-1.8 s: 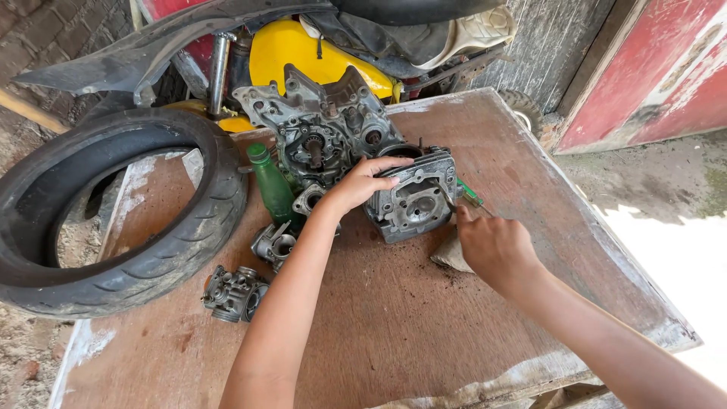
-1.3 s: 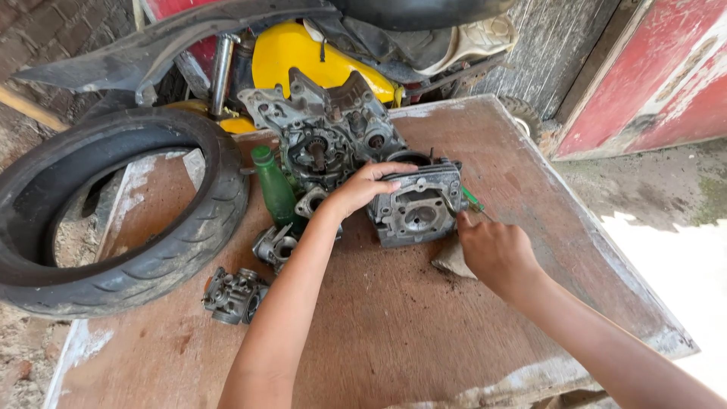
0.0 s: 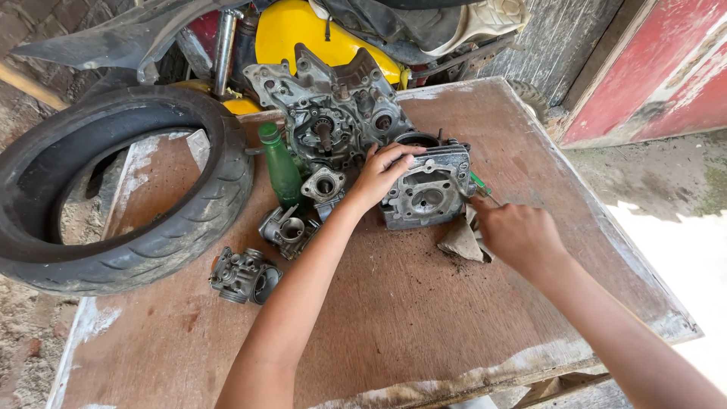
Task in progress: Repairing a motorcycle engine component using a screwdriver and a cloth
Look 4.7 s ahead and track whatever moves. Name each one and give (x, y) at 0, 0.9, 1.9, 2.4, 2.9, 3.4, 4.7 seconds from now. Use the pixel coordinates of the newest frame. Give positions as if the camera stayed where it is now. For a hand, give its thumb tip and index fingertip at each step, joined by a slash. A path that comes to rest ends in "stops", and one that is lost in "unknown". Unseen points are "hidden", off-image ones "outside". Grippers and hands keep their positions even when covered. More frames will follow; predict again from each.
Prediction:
small cleaning brush: (471, 197) (459, 208) (427, 160) (416, 151) (427, 148) (438, 143) (500, 191)
left hand: (413, 158)/(424, 151) (407, 173)/(412, 149) (408, 195)/(398, 143) (406, 197)/(396, 143) (411, 195)/(387, 137) (408, 196)/(379, 134) (411, 188)/(410, 163)
right hand: (490, 217)/(482, 206) (495, 202)/(490, 193) (489, 163)/(503, 161) (482, 163)/(497, 162) (472, 163)/(493, 158) (471, 159)/(491, 154) (506, 199)/(508, 192)

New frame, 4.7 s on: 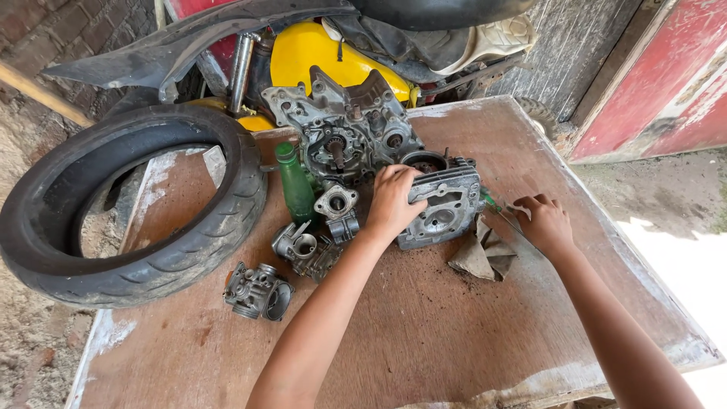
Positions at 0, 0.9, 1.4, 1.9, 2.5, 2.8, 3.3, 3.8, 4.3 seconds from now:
finned metal cylinder head: (440, 201) (453, 215) (453, 214) (459, 223) (457, 219) stops
green and yellow screwdriver: (500, 212) (494, 187) (532, 208) (598, 175) (534, 220) (527, 232) (539, 255) (519, 263) (566, 233)
left hand: (422, 200)/(421, 177) (439, 251)/(439, 236) (441, 249)/(439, 234) (449, 273)/(452, 236) (453, 262)/(443, 239) (453, 262)/(443, 238) (453, 265)/(441, 240) (452, 261)/(441, 236) (455, 259)/(445, 235)
right hand: (517, 213)/(519, 206) (504, 203)/(505, 198) (523, 174)/(524, 183) (607, 146)/(616, 169) (528, 221)/(534, 237) (531, 231)/(537, 244) (536, 260)/(536, 265) (494, 260)/(502, 265) (536, 230)/(543, 240)

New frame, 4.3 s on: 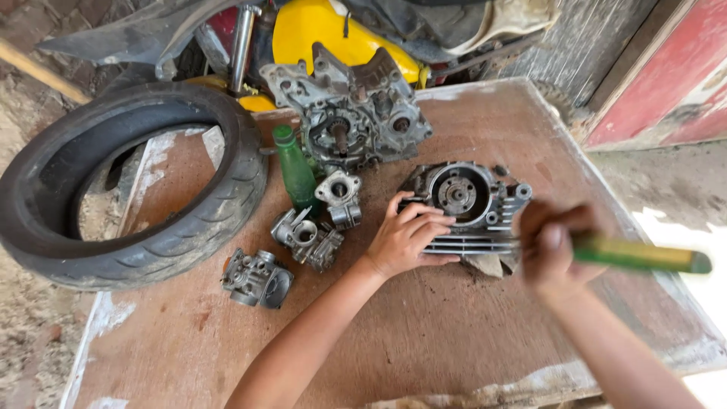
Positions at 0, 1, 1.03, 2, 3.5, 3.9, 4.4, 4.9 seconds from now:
finned metal cylinder head: (462, 209) (463, 211) (463, 210) (440, 195) (429, 175) (417, 179) (437, 192) (434, 186)
green and yellow screwdriver: (596, 250) (536, 191) (535, 189) (506, 174) (500, 236) stops
flanged metal intake manifold: (341, 198) (341, 198) (341, 198) (341, 198) (341, 198) (341, 198) (333, 207) (320, 180)
left hand: (459, 256)/(449, 230) (454, 256)/(450, 218) (453, 257)/(450, 218) (416, 241)/(396, 166) (418, 220)/(393, 154) (416, 219)/(390, 153) (399, 211)/(386, 179) (418, 238)/(390, 175)
right hand: (548, 230)/(555, 240) (526, 183)/(517, 187) (525, 182)/(514, 184) (497, 160)/(489, 164) (490, 201)/(487, 181) (410, 163)/(397, 138) (334, 215)/(332, 182) (313, 162)/(335, 142)

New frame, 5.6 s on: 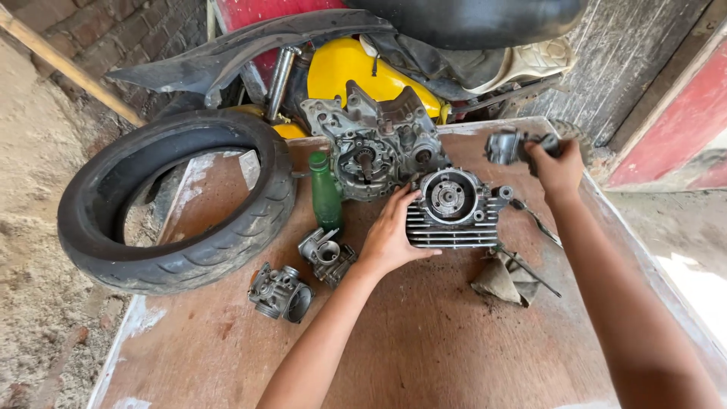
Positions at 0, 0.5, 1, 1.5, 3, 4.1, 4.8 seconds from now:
finned metal cylinder head: (454, 210) (453, 205) (453, 200) (451, 201) (446, 198) (440, 205) (441, 197)
green and yellow screwdriver: (519, 264) (519, 264) (519, 264) (499, 242) (521, 166) (519, 214) (519, 199)
flanged metal intake manifold: (520, 148) (488, 173) (482, 174) (469, 173) stops
left hand: (436, 253)/(419, 190) (436, 248)/(419, 186) (438, 241)/(418, 179) (438, 243)/(415, 182) (423, 201)/(422, 180) (421, 191)/(426, 164) (419, 183)/(430, 157)
right hand: (527, 142)/(547, 146) (489, 183)/(501, 176) (501, 187)/(497, 182) (488, 248)/(496, 233) (519, 162)/(522, 186) (539, 200)/(536, 224) (531, 192)/(531, 212)

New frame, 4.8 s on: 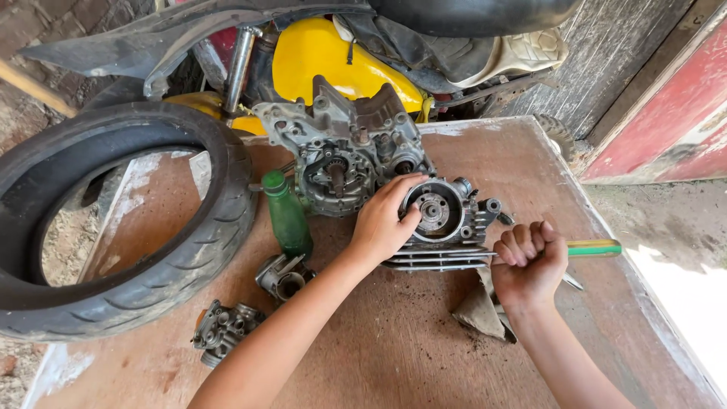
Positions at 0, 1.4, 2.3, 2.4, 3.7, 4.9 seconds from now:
green and yellow screwdriver: (545, 250) (568, 258) (542, 246) (544, 246) (488, 265) (512, 264)
right hand: (548, 227)/(546, 250) (565, 230)/(559, 255) (548, 217)/(555, 245) (548, 215)/(555, 244) (464, 238)/(478, 260) (500, 243)/(508, 268)

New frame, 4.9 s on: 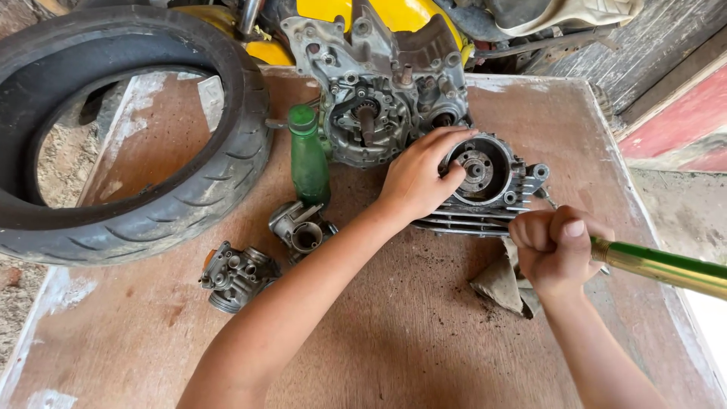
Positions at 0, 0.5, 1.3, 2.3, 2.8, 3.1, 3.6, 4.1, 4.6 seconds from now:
finned metal cylinder head: (482, 186) (480, 187) (480, 190) (482, 193) (500, 206) (500, 206) (500, 206) (477, 197) (483, 189)
green and yellow screwdriver: (608, 252) (600, 243) (625, 243) (614, 190) (651, 201) (663, 203) (674, 227) (599, 257) (605, 235)
left hand: (456, 167)/(472, 130) (455, 168)/(471, 129) (456, 169)/(473, 133) (472, 168)/(476, 139) (503, 192)/(503, 188) (469, 127)/(498, 176) (479, 186)/(479, 196) (430, 128)/(456, 132) (469, 165)/(479, 145)
right hand: (574, 224)/(570, 251) (560, 218)/(563, 246) (596, 214)/(607, 252) (634, 154)/(613, 192) (685, 159)/(658, 202) (697, 162)/(667, 204) (692, 178)/(644, 218) (509, 245)/(521, 233) (522, 229)/(532, 232)

